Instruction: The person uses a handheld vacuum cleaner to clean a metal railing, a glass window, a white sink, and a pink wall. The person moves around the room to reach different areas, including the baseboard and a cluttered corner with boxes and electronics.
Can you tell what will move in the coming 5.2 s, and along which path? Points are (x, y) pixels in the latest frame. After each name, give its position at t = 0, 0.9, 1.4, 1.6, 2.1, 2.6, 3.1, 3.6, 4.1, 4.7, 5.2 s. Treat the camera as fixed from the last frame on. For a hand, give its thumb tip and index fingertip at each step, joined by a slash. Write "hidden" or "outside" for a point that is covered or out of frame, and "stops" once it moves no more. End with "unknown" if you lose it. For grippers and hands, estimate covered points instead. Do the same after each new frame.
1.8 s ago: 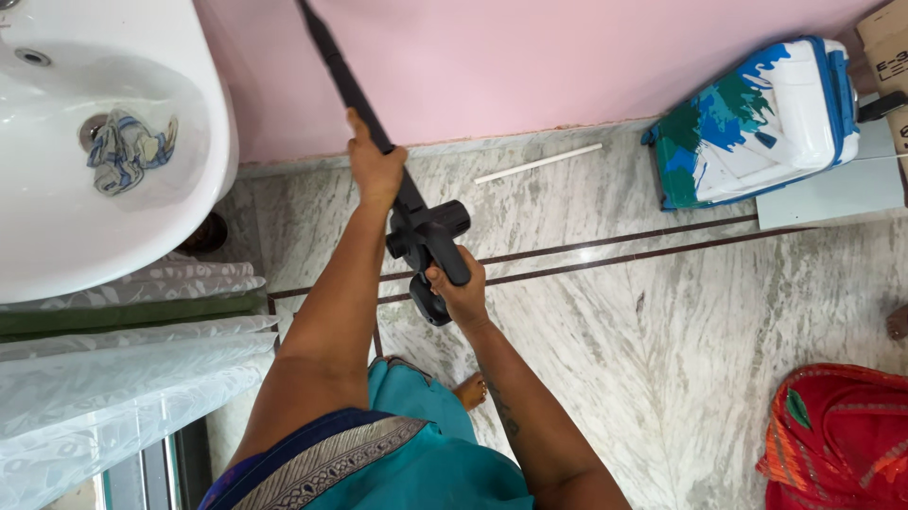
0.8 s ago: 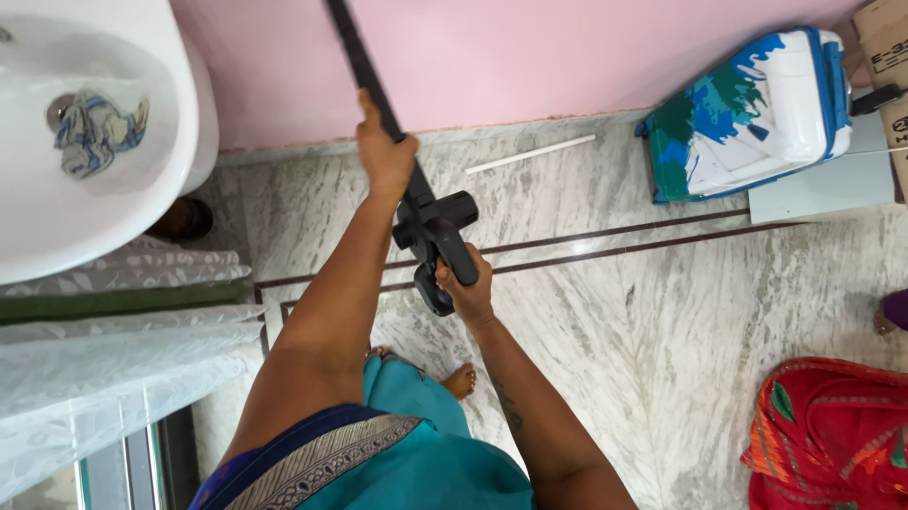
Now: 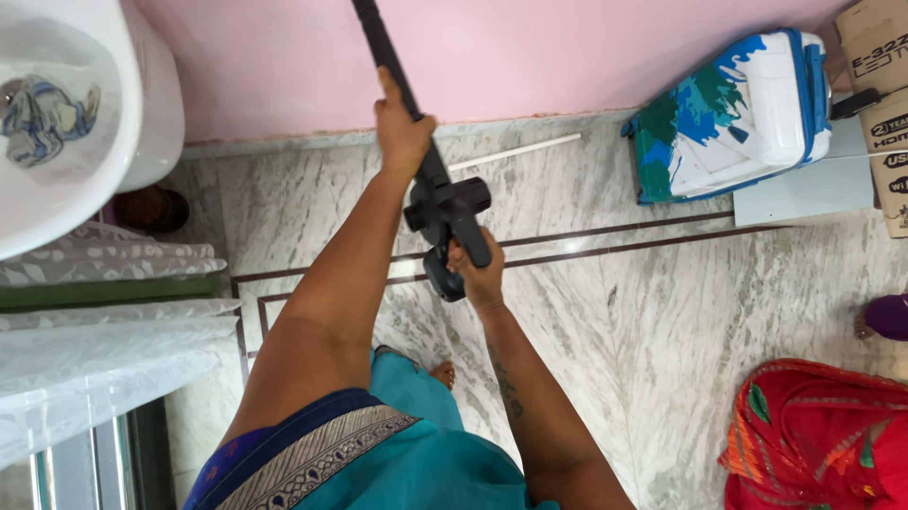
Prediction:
black handheld vacuum cleaner: (436, 190) (490, 195) (500, 188) (502, 186) (517, 189) (508, 187) (517, 183) (549, 179) (607, 172) (643, 168) (638, 164)
left hand: (428, 121)/(374, 69) (487, 134)/(446, 78) (496, 123)/(457, 68) (498, 124)/(460, 66) (518, 129)/(481, 72) (510, 129)/(470, 74) (518, 126)/(484, 69) (539, 125)/(502, 72) (595, 123)/(565, 67) (626, 119)/(599, 62) (614, 109)/(577, 62)
right hand: (454, 252)/(455, 238) (500, 256)/(500, 243) (512, 251)/(511, 238) (512, 253)/(513, 239) (523, 249)/(525, 240) (521, 246)/(522, 239) (531, 247)/(532, 237) (577, 242)/(571, 231) (629, 237)/(620, 226) (674, 230)/(659, 220) (683, 218)/(668, 210)

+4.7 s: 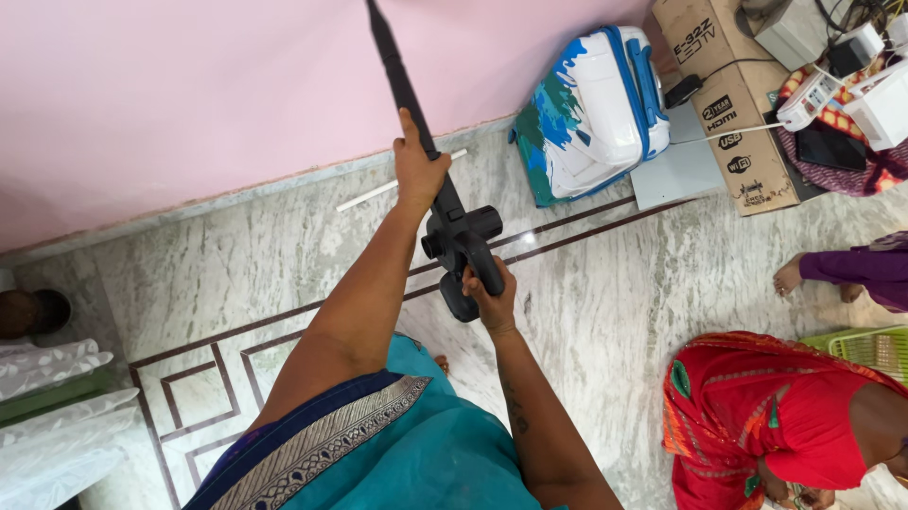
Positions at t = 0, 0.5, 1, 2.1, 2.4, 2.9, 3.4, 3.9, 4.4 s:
black handheld vacuum cleaner: (450, 213) (445, 209) (475, 207) (526, 196) (522, 198) (552, 184) (591, 165) (608, 161) (646, 147)
left hand: (440, 158)/(392, 110) (426, 151)/(371, 114) (460, 150)/(412, 111) (515, 148)/(471, 107) (513, 150)/(470, 110) (549, 136)/(507, 90) (586, 118)/(549, 64) (600, 114)/(561, 60) (637, 95)/(601, 39)
right hand: (468, 280)/(468, 266) (474, 267)/(474, 254) (501, 262)/(502, 248) (546, 244)/(546, 235) (544, 246)/(545, 239) (576, 237)/(575, 231) (618, 221)/(613, 212) (644, 213)/(635, 205) (683, 198)/(670, 189)

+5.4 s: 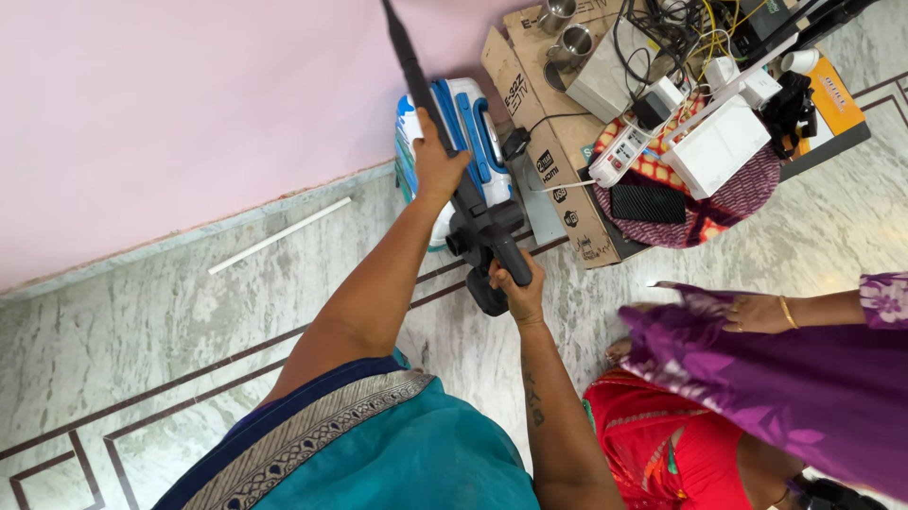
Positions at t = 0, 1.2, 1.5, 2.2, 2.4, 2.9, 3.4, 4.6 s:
black handheld vacuum cleaner: (471, 213) (504, 196) (518, 195) (540, 180) (554, 169) (581, 120) (598, 82) outside
left hand: (465, 156)/(413, 111) (513, 146)/(466, 92) (526, 149)/(482, 93) (553, 134)/(518, 66) (564, 120)/(532, 48) (605, 58)/outside (628, 17)/outside outside
right hand: (499, 274)/(498, 256) (528, 260)/(527, 244) (542, 252)/(538, 238) (559, 241)/(556, 227) (571, 235)/(569, 218) (593, 214)/(589, 192) (602, 188)/(600, 164) (774, 100)/(747, 73)

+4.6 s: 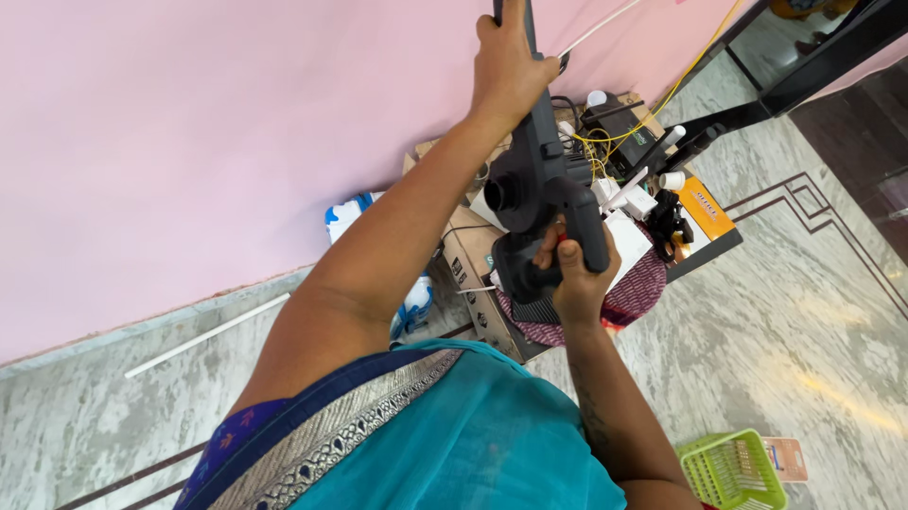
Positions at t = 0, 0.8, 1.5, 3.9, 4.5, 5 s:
black handheld vacuum cleaner: (539, 156) (562, 135) (591, 98) (609, 28) (567, 56) (575, 50)
left hand: (551, 64)/outside outside outside unknown
right hand: (571, 245)/(564, 216) (553, 247)/(576, 223) (574, 231)/(604, 187) (575, 140)/(586, 129) (549, 170)/(563, 154) (539, 176)/(558, 160)

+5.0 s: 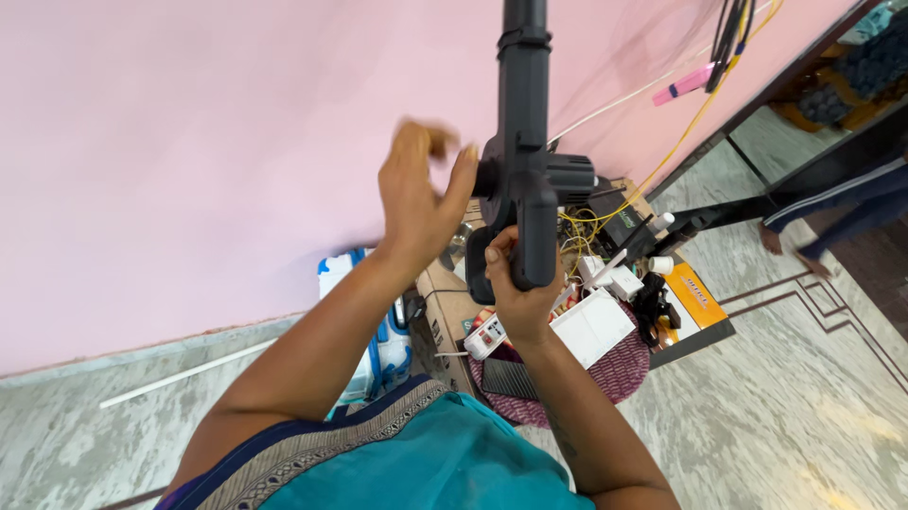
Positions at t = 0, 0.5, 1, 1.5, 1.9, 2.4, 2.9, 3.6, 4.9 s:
black handheld vacuum cleaner: (524, 142) (449, 118) (395, 88) (346, 94) (313, 118) (262, 111) (250, 116) (118, 163) (12, 196)
left hand: (481, 151)/(453, 133) (474, 244)/(419, 191) (381, 160)/(356, 129) (321, 179)/(293, 159) (297, 241)/(284, 208) (264, 238)/(248, 207) (261, 243)/(238, 207) (165, 324)/(120, 281) (96, 358)/(45, 330)
right hand: (489, 248)/(507, 235) (394, 232)/(428, 190) (406, 211)/(391, 169) outside outside outside outside outside outside

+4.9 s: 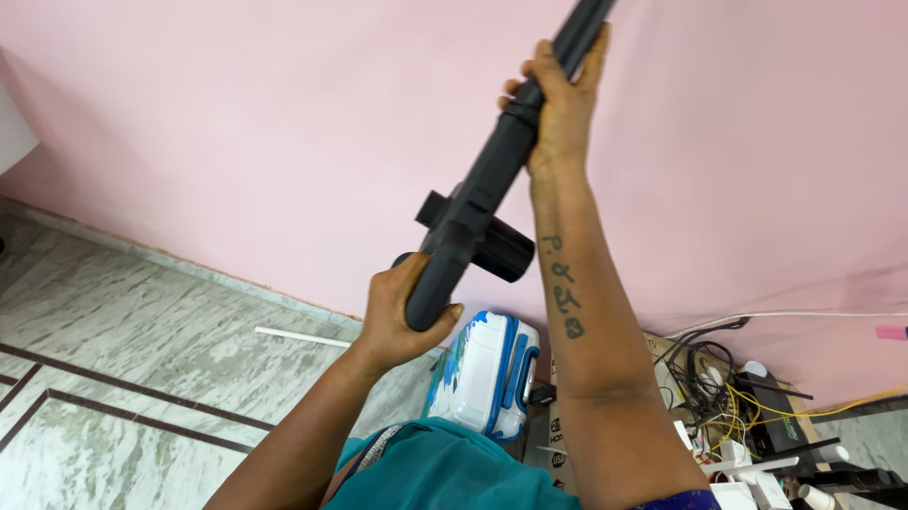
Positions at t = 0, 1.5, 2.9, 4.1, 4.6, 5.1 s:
black handheld vacuum cleaner: (480, 198) (479, 193) (460, 179) (428, 112) (353, 85) (363, 77)
left hand: (457, 308)/(445, 277) (462, 301)/(450, 280) (445, 284)/(430, 266) (391, 219)/(376, 182) (344, 206)/(324, 167) (308, 191)/(287, 166)
right hand: (538, 48)/(603, 19) (537, 43)/(580, 10) (510, 31)/outside outside unknown

